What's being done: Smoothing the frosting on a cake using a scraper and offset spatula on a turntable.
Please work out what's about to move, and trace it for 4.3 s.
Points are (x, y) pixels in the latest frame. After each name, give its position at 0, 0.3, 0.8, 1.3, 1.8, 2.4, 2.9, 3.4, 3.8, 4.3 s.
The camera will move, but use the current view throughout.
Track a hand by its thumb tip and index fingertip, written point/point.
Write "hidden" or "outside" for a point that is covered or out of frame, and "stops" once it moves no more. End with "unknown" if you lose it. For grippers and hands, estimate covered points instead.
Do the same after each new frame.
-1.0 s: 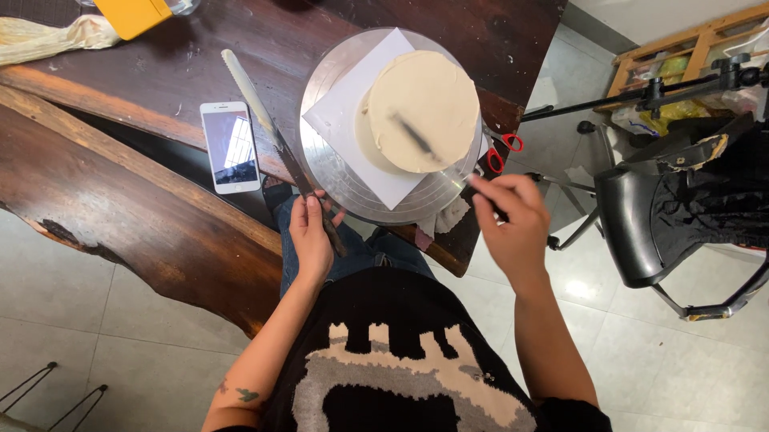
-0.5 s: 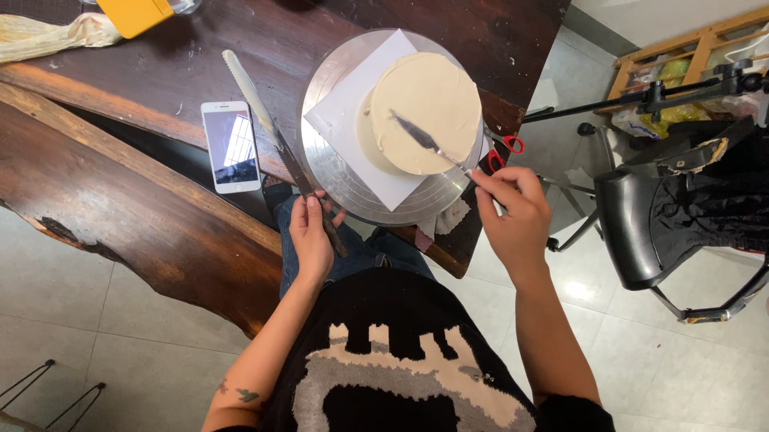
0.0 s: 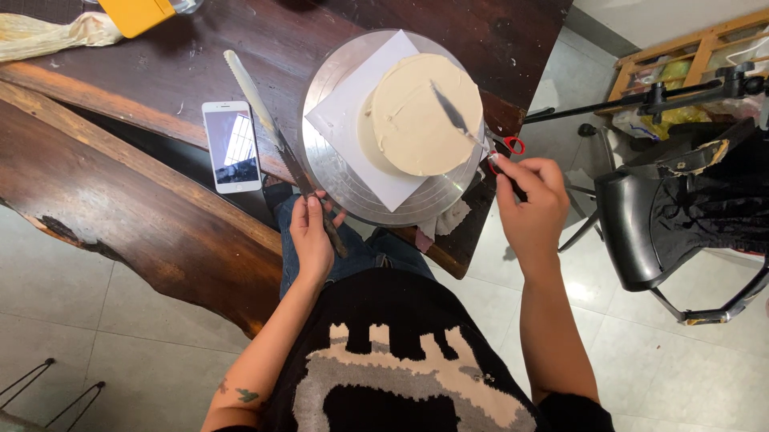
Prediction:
small offset spatula: (473, 139) (451, 163) (483, 127) (455, 136) (477, 133) (478, 142) (524, 174) (468, 198) (477, 209) hidden
long straight icing spatula: (284, 149) (283, 148) (273, 145) (242, 122) (227, 136) (257, 138) (257, 129) (273, 142) (399, 173) (454, 155)
left hand: (312, 199)/(324, 193) (312, 198)/(324, 193) (304, 194)/(316, 189) (279, 171)/(288, 164) (265, 181)/(274, 173) (285, 184)/(298, 181) (288, 176)/(299, 171) (327, 213)/(331, 208) (432, 258)/(424, 248) (378, 226)/(376, 210)
right hand: (502, 173)/(496, 155) (477, 190)/(470, 173) (509, 163)/(505, 143) (481, 166)/(475, 150) (503, 168)/(499, 150) (500, 174)/(500, 156) (515, 205)/(531, 187) (462, 218)/(475, 201) (469, 255)/(467, 221) (475, 256)/(481, 216)

